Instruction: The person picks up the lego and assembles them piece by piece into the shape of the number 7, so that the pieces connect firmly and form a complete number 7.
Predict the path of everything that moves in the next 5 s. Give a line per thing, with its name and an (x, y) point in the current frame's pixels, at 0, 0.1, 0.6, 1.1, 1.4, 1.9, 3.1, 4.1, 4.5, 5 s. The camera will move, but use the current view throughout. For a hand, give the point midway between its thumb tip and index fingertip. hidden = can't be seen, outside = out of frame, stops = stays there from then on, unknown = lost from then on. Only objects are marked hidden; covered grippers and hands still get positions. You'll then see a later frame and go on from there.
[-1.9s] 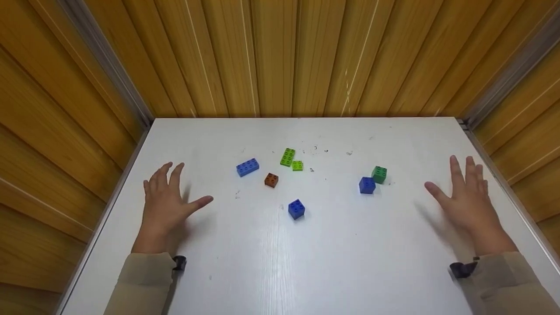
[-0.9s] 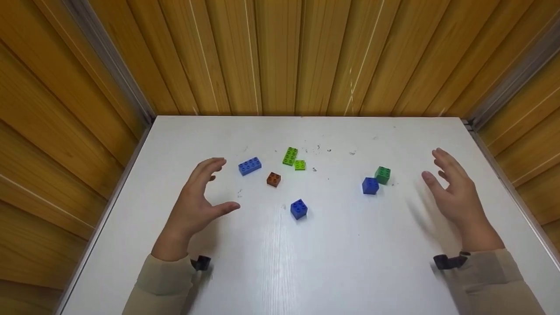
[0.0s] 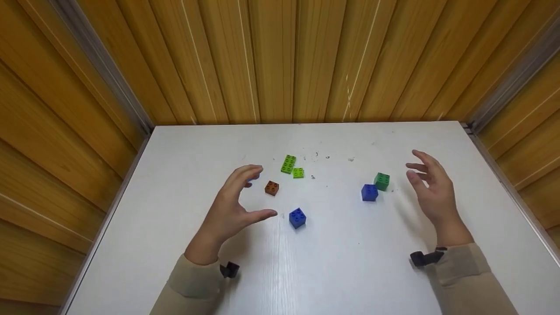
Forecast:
dark blue square lego block: (369, 192) (369, 192) (369, 192) (369, 192) (369, 192) (369, 192) (370, 195) (353, 195) (338, 191) (325, 200)
left hand: (276, 194) (279, 197) (293, 205) (295, 209) (296, 210) (299, 214) (300, 222) stops
right hand: (415, 162) (414, 165) (402, 173) (383, 186) (378, 190) (376, 193) (375, 199) (358, 199) (344, 197) (328, 206)

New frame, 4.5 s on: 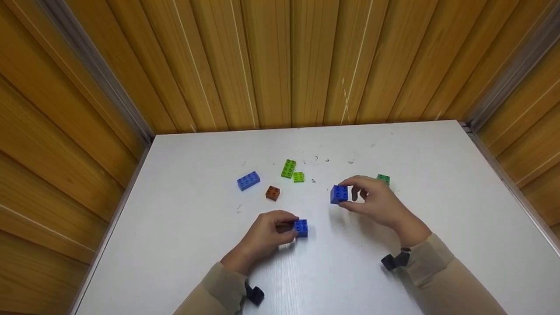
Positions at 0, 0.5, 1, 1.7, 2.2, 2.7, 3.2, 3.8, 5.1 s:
dark blue square lego block: (339, 194) (325, 203) (311, 215) (303, 220) stops
right hand: (344, 200) (329, 209) (315, 220) (307, 224) (306, 225) (306, 226) (305, 226) (305, 227) (351, 184)

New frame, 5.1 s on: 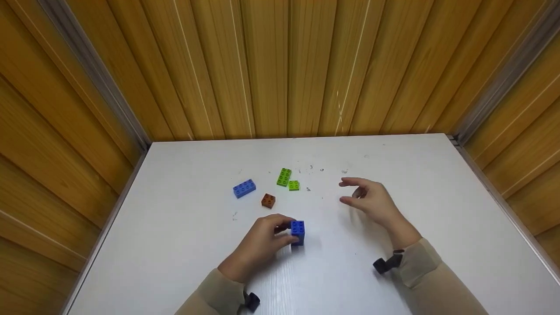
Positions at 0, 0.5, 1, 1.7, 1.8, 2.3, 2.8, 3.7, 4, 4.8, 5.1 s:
dark green square lego block: (374, 192) (374, 192) (375, 190) (374, 187) (373, 185) (365, 184) (350, 186) (314, 208) (307, 214) (299, 221) (298, 221)
right hand: (345, 193) (377, 178) (375, 191) (374, 190) (374, 189) (366, 187) (351, 188) (316, 212) (308, 219) (299, 226) (298, 227)

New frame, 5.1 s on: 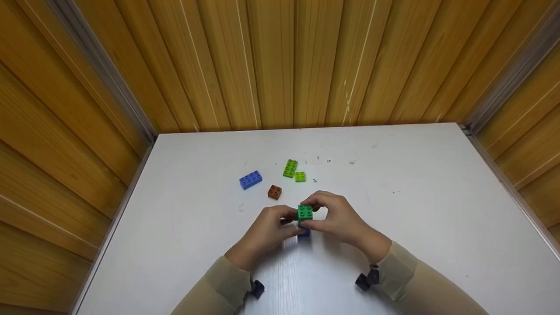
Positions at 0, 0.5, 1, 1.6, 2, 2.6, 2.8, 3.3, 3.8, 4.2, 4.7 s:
left hand: (310, 226) (310, 226) (310, 226) (310, 226) (294, 218) (269, 190) (272, 182) (284, 174) (290, 170) (294, 174) (292, 175)

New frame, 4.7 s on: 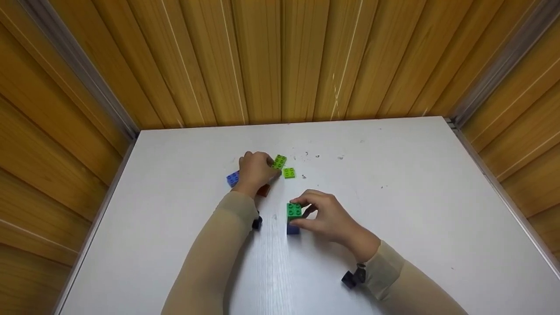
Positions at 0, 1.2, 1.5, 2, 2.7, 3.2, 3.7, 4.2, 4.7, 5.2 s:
long lime green lego plate: (278, 163) (260, 179) (271, 188) (285, 202) (288, 209) stops
left hand: (281, 171) (262, 187) (271, 195) (283, 208) (286, 214) (286, 214) (286, 214) (286, 214) (276, 195) (283, 175)

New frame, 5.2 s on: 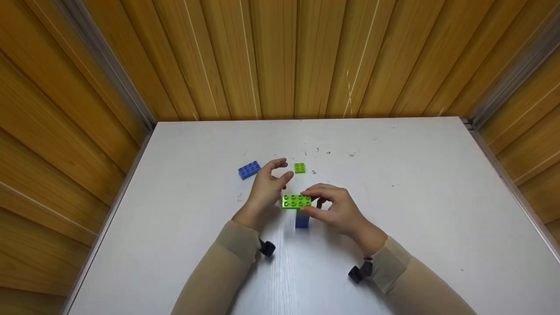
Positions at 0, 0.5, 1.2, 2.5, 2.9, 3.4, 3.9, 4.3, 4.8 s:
small lime green square lego plate: (299, 167) (299, 167) (302, 173) (279, 185) (273, 198) stops
left hand: (294, 169) (303, 170) (306, 176) (285, 190) (279, 204) (285, 206) (291, 206) stops

